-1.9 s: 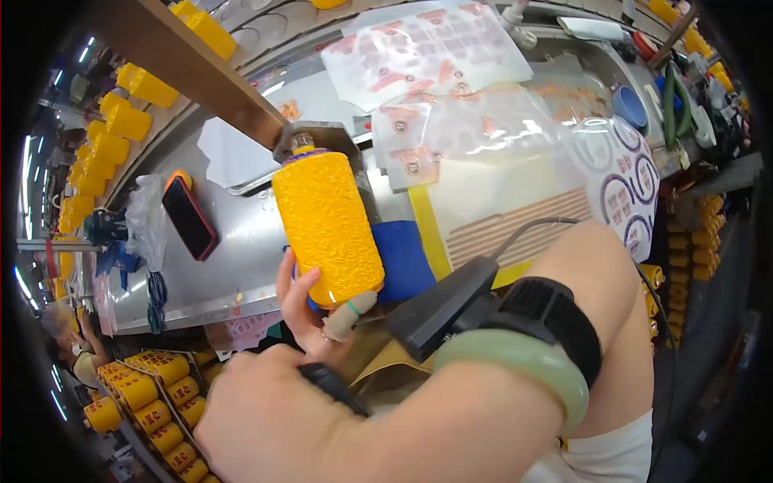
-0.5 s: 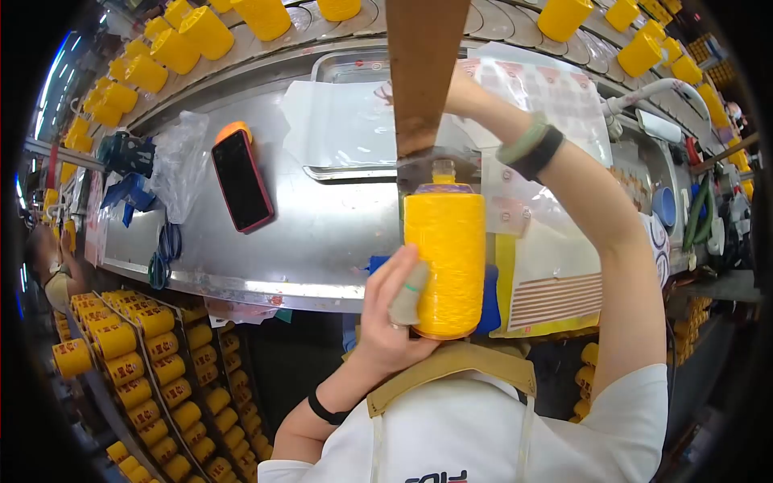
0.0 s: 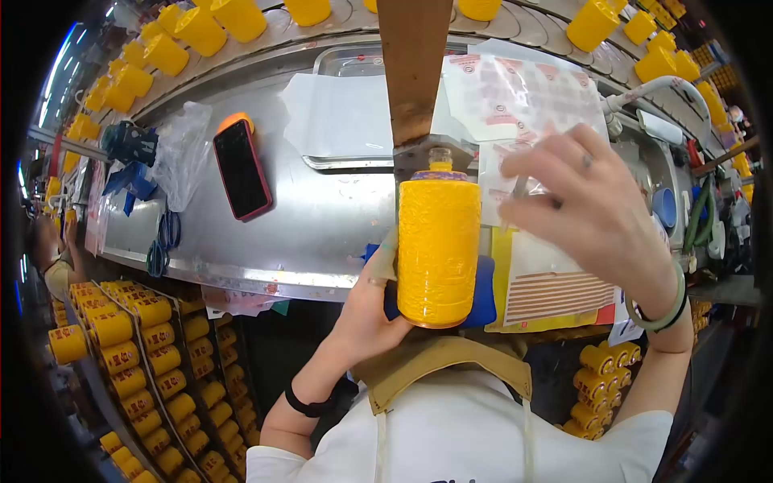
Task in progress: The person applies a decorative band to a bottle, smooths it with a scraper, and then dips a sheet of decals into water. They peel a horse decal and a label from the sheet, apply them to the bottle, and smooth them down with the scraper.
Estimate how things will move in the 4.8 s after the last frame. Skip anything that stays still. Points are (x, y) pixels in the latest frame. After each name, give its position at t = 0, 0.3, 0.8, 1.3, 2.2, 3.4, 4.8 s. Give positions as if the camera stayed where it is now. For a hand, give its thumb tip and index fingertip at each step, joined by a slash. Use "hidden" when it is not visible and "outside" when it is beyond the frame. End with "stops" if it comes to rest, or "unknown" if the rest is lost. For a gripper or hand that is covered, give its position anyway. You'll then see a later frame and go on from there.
black scraper with green edge: (531, 190) (522, 208) (509, 231) (498, 241) stops
brown horse decal: (403, 121) (418, 154) (453, 240) (442, 241) stops
left hand: (432, 314)/(403, 229) (458, 291)/(405, 195) (433, 234)/(408, 182) (422, 228)/(408, 183) (421, 238)/(404, 191) (431, 265)/(403, 198) (433, 261)/(403, 198)
right hand: (536, 213)/(529, 208) (456, 249)/(448, 241) (472, 226)/(476, 184) (458, 238)/(472, 192) (457, 236)/(470, 190) (459, 238)/(472, 191) (467, 233)/(473, 191)

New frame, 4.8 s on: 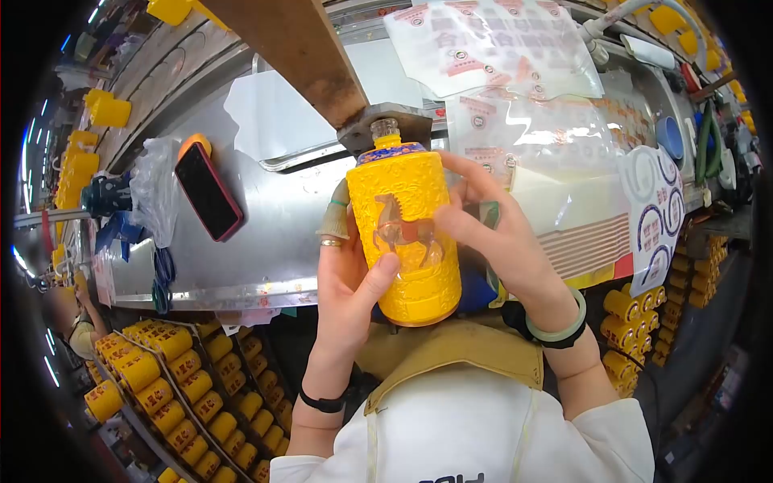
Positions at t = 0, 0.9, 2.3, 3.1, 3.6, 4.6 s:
yellow bottle: (405, 234) (403, 241) (403, 237) (399, 238) (387, 235) (407, 234)
black scraper with green edge: (483, 217) (414, 198) hidden (450, 157) (373, 197) (472, 231)
brown horse decal: (406, 231) (403, 237) (405, 231) (403, 231) (386, 233) (402, 235)
left hand: (397, 257)/(357, 187) (399, 255)/(354, 185) (371, 215)/(348, 165) (403, 242)/(348, 166) (365, 315)/(328, 210) (459, 325)/(369, 194)
right hand: (434, 215)/(438, 160) (426, 189)/(388, 144) unknown

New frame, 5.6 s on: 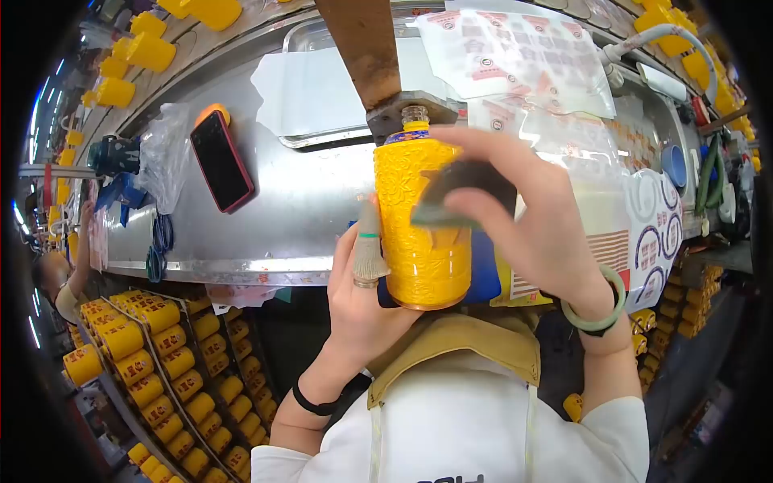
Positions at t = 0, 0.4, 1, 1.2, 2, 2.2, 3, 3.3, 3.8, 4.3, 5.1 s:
black scraper with green edge: (459, 196) (413, 239) (515, 181) (490, 192) (493, 194) (494, 196) (421, 203) (459, 124) (508, 184) (498, 195) (441, 280)
brown horse decal: (442, 229) (441, 194) (427, 213) (420, 209) (422, 211) (429, 213) (437, 227) (427, 210) (406, 215) (399, 214) (447, 208)
left hand: (436, 285)/(377, 201) (444, 288)/(362, 199) (428, 272)/(362, 172) (403, 209)/(375, 147) (423, 207)/(385, 144) (418, 190)/(384, 138) (328, 173)/(368, 137) (448, 311)/(360, 190) (453, 300)/(409, 207) (440, 281)/(421, 216) (446, 295)/(382, 213)
right hand: (472, 184)/(453, 133) (446, 271)/(422, 254) (481, 189)/(494, 138) (429, 208)/(458, 148) (444, 204)/(460, 150) (443, 208)/(463, 151) (451, 192)/(416, 157) (484, 126)/(470, 103) (527, 167)/(538, 137) (513, 177)/(523, 143) (459, 293)/(429, 291)

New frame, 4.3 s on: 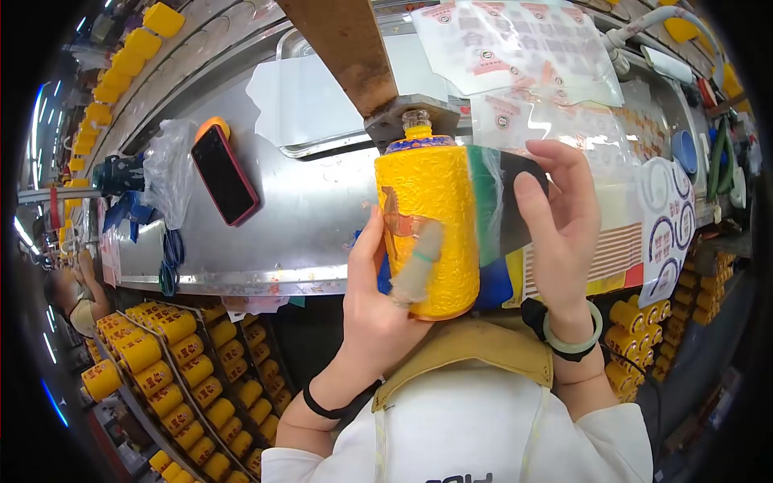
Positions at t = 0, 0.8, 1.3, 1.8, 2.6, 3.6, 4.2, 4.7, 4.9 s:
black scraper with green edge: (504, 203) (447, 295) (481, 277) (514, 258) (521, 234) (506, 136) (603, 177) (602, 183) (601, 186)
brown horse decal: (403, 225) (453, 216) (438, 218) (429, 224) (427, 223) (422, 221) (464, 211) stops
left hand: (449, 289)/(425, 227) (455, 303)/(385, 226) (453, 305)/(372, 227) (463, 333)/(391, 227) (477, 312)/(444, 236) (443, 281)/(387, 216) (446, 295)/(402, 240) (446, 293)/(404, 241) (435, 293)/(406, 244)
right hand: (520, 183)/(528, 145) (466, 306)/(434, 308) (461, 303)/(447, 293) (505, 271)/(519, 249) (535, 219)/(545, 190) (524, 154)/(515, 122) (603, 184)/(593, 149) (632, 142)/(631, 140) (623, 140)/(628, 150)

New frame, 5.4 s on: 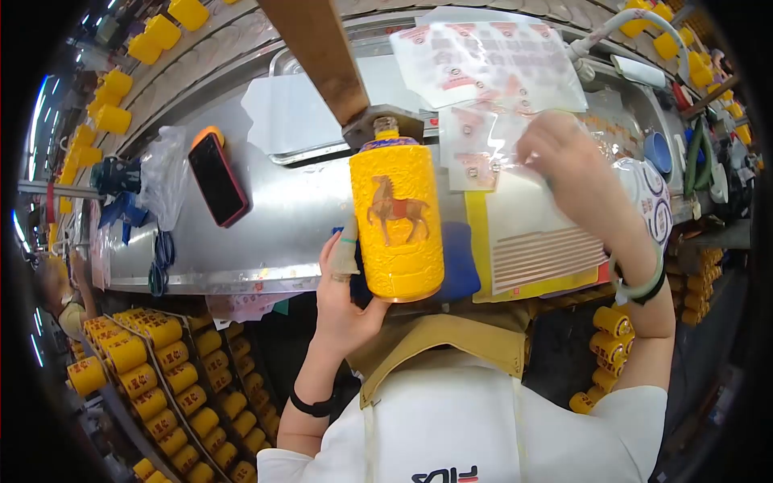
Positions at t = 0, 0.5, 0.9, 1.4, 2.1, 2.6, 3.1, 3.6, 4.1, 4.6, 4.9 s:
black scraper with green edge: (550, 182) (431, 269) (463, 254) (466, 253) (466, 252) (467, 253) (468, 253) (469, 235) (391, 230) (421, 293) (413, 310)
left hand: (390, 283)/(351, 225) (410, 269)/(349, 196) (399, 261)/(352, 204) (384, 259)/(358, 201) unknown
right hand: (539, 167)/(533, 156) (412, 252)/(405, 237) (418, 266)/(439, 244) (419, 262)/(440, 244) (416, 262)/(439, 243) (416, 262)/(439, 243) (418, 262)/(439, 243) (464, 238)/(461, 198) (419, 228)/(378, 205) (431, 321)/(407, 325) (432, 327)/(406, 329)

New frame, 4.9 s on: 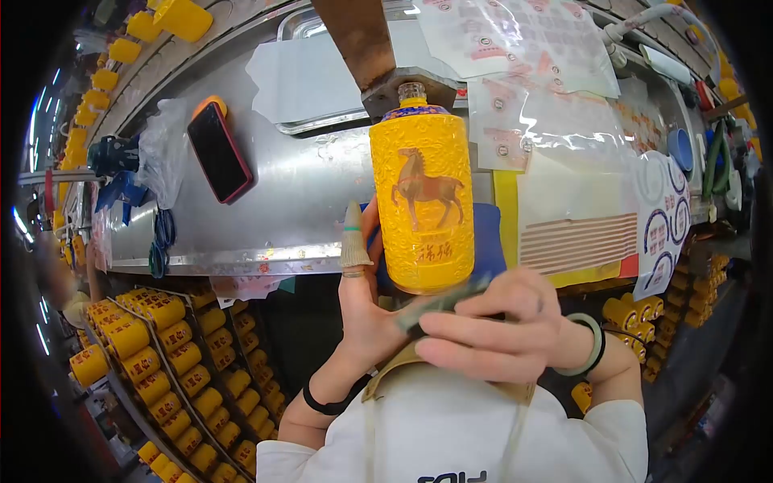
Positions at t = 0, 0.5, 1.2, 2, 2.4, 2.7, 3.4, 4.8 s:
black scraper with green edge: (444, 308) (488, 264) (519, 212) (504, 208) (488, 253) (502, 267) (506, 268) (477, 284)
left hand: (446, 292)/(358, 205) (451, 286)/(408, 233) (459, 297)/(430, 255) (457, 282)/(445, 246) (439, 269)/(418, 236) (438, 274)/(376, 199) (447, 279)/(381, 196) (427, 234)/(378, 159)
right hand: (463, 326)/(437, 332) (503, 254)/(499, 231) (480, 228)/(503, 179) (460, 220)/(473, 185) (494, 240)/(494, 206) (501, 256)/(509, 235) (507, 251)/(512, 237) (489, 260)/(492, 243)

